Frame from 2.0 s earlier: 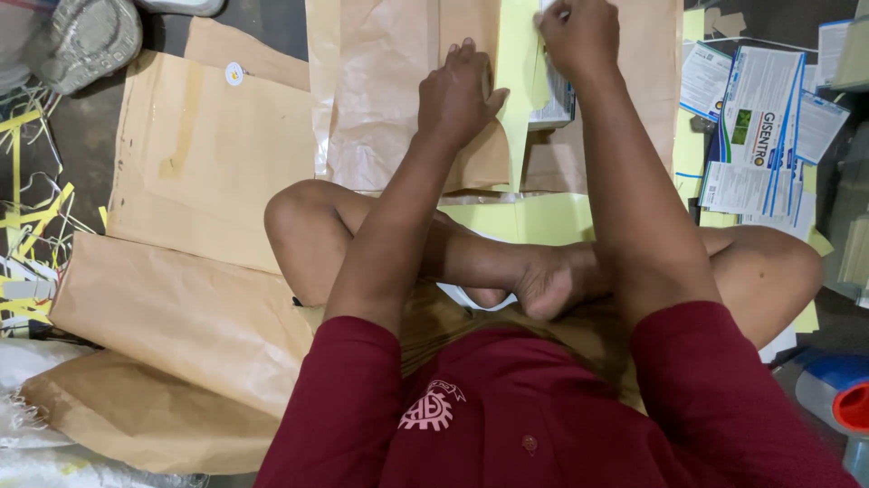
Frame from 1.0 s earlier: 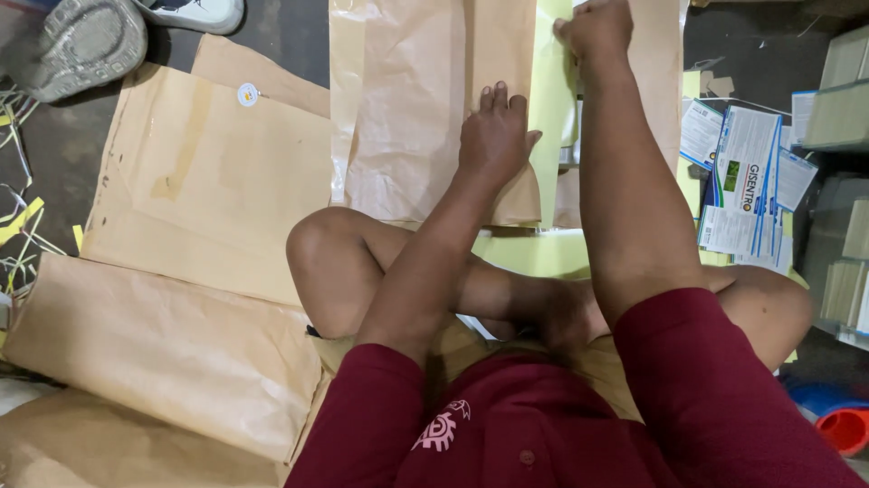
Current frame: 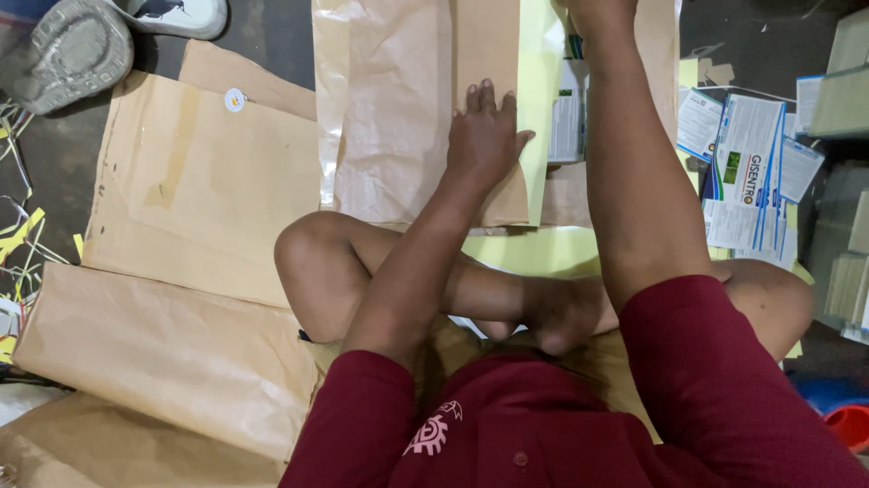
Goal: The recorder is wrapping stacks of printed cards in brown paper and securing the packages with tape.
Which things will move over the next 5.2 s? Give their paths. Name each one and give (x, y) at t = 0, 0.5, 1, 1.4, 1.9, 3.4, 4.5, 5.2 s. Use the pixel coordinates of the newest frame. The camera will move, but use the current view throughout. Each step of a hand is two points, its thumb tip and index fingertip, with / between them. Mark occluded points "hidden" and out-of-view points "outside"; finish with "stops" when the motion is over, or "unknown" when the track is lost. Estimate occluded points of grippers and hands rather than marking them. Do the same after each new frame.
brown paper wrapping around card stack: (492, 108) (483, 120) (493, 113) (494, 111) (498, 106) (495, 105) (502, 102) (514, 139)
pale yellow card sheet: (539, 88) (534, 91) (569, 57) (551, 20) (568, 52) (569, 50) (545, 83) (550, 128)
left hand: (530, 137)/(509, 93) (564, 147)/(500, 102) (529, 129)/(505, 102) (523, 130)/(503, 107) (521, 129)/(502, 103) (522, 131)/(501, 96) (554, 134)/(502, 88) (511, 125)/(514, 98)
right hand: outside/(568, 0) outside/(576, 10) (556, 12)/(573, 4) (550, 73)/(552, 32) (561, 60)/(556, 34) (565, 40)/(606, 10) (559, 22)/(581, 28) (551, 184)/(555, 203)

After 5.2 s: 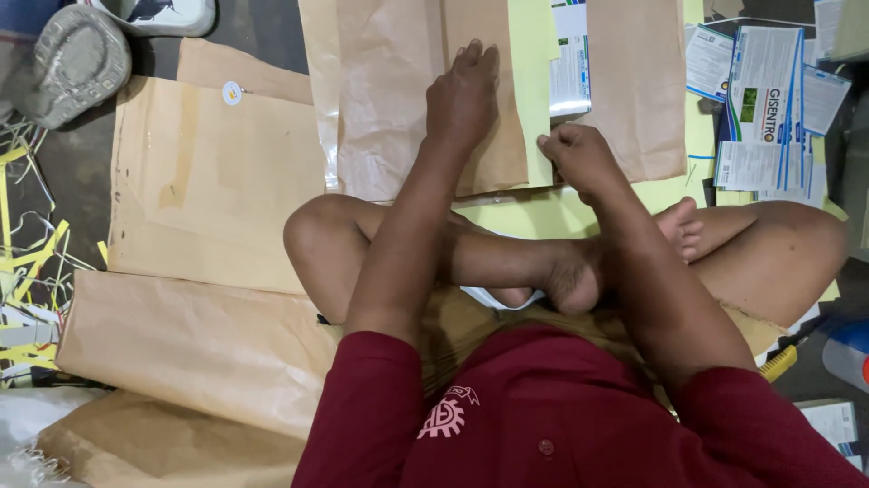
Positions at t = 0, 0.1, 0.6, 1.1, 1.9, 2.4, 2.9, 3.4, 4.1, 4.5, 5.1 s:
brown paper wrapping around card stack: (494, 95) (494, 94) (495, 104) (493, 99) (495, 107) (495, 104) (492, 104) (511, 102) (518, 86) (520, 87) (513, 101)
pale yellow card sheet: (532, 79) (531, 80) (532, 90) (528, 88) (528, 98) (528, 92) (539, 89) stops
left hand: (490, 79)/(489, 50) (489, 81)/(490, 49) (493, 84)/(495, 50) (493, 84)/(494, 48) (498, 90)/(495, 56) (498, 92)/(494, 52) (498, 94)/(497, 56) (507, 91)/(506, 52) (505, 92)/(511, 49) (526, 92)/(522, 42) (529, 87)/(537, 39)
right hand: (538, 137)/(545, 156) (541, 136)/(550, 156) (546, 136)/(552, 151) (549, 58)/(547, 52) (534, 47)/(546, 38) (533, 44)/(543, 36) (591, 32)/(608, 30) (651, 46)/(664, 38) (555, 52)/(560, 42) (544, 55)/(550, 33) (542, 77)/(540, 68)

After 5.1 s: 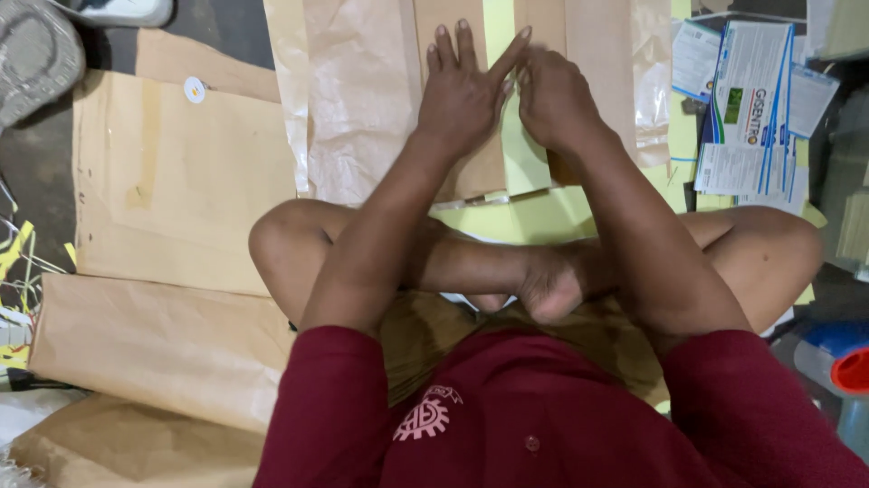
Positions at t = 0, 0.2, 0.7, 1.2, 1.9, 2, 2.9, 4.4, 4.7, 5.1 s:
brown paper wrapping around card stack: (496, 98) (500, 109) (510, 129) (503, 107) (495, 90) (499, 90) (520, 55) (525, 52) (539, 37) (512, 72)
blue and orange tape dispenser: (835, 359) (835, 359) (835, 359) (835, 359) (835, 359) (835, 359) (835, 359) (835, 359) outside outside
left hand: (512, 84)/(521, 33) (511, 88)/(530, 43) (516, 90)/(516, 63) (511, 83)/(524, 39) (458, 51)/outside (463, 54)/outside (497, 58)/outside (520, 59)/(485, 13) (543, 53)/(509, 11) (518, 63)/(477, 26)
right hand: (526, 74)/(525, 62) (531, 84)/(539, 69) (565, 181)/(574, 174) (567, 33)/(570, 7) (531, 43)/outside (538, 47)/outside (535, 77)/(576, 11) (632, 83)/(663, 25) outside (852, 341)/outside

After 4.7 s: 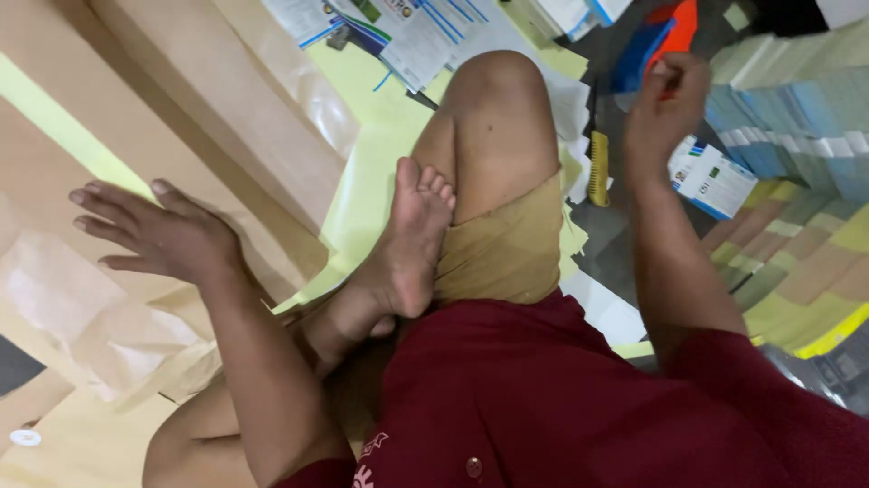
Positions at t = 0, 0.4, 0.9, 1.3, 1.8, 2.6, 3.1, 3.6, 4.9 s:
brown paper wrapping around card stack: (143, 169) (178, 194) (197, 246) (125, 224) (138, 226) (165, 224) (178, 209) (178, 190) (159, 214)
blue and orange tape dispenser: (657, 47) (670, 52) (536, 73) (141, 98) (86, 151) (127, 111) (169, 97) (180, 81) (197, 113)
left hand: (159, 179)/(91, 179) (172, 185)/(98, 198) (176, 191)/(98, 204) (174, 204)/(85, 217) (167, 203)/(124, 203) (172, 198)/(122, 200) (177, 192)/(121, 191) (190, 180)/(131, 145) (122, 255)/(103, 242)
right hand: (652, 65)/(656, 59) (644, 98)/(684, 56) (455, 115)/(423, 71) (76, 139)/(68, 147) (24, 199)/outside (104, 177)/(21, 158) (132, 168)/(79, 141) (151, 159)/(86, 131) (189, 152)/(163, 138)

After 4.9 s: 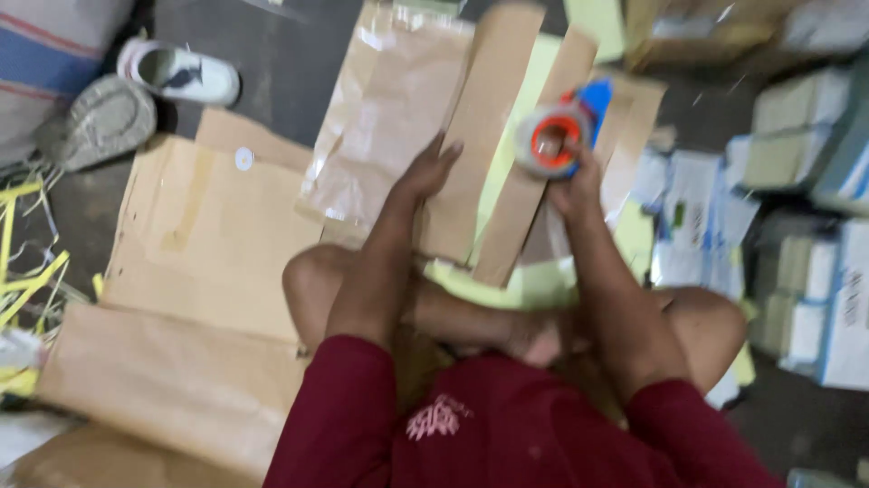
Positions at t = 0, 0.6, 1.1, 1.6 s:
brown paper wrapping around card stack: (500, 149) (509, 187) (522, 189) (533, 185)
blue and orange tape dispenser: (562, 130) (601, 157) (636, 182) (655, 205)
left hand: (459, 146)/(440, 131) (467, 154)/(442, 146) (501, 243)/(485, 215) (504, 249)/(504, 233)

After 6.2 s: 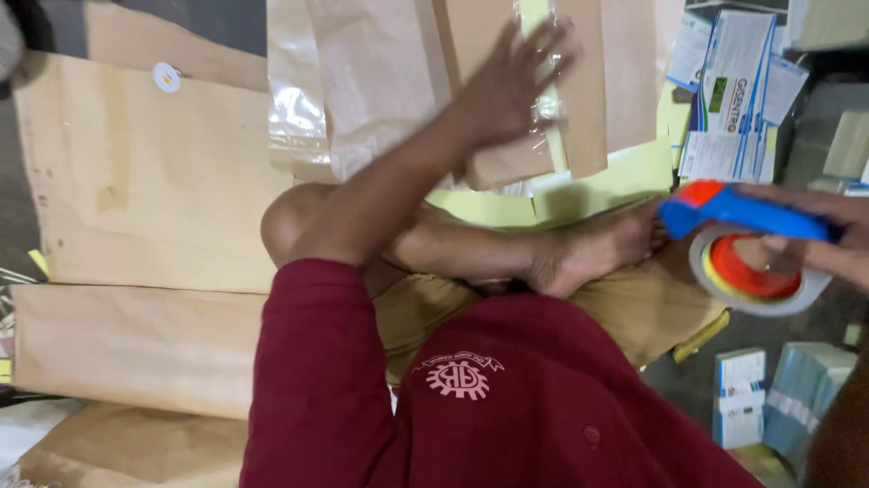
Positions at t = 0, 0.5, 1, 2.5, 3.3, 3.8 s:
brown paper wrapping around card stack: (527, 84) (527, 84) (523, 58) (537, 111) (516, 99) (527, 80)
blue and orange tape dispenser: (750, 244) (758, 46) (729, 83) stops
right hand: (765, 242)/(745, 189) (703, 94)/(748, 37) (581, 30)/(571, 1) (601, 123)/(569, 109) (551, 186)/(533, 161) (585, 53)/(562, 71)

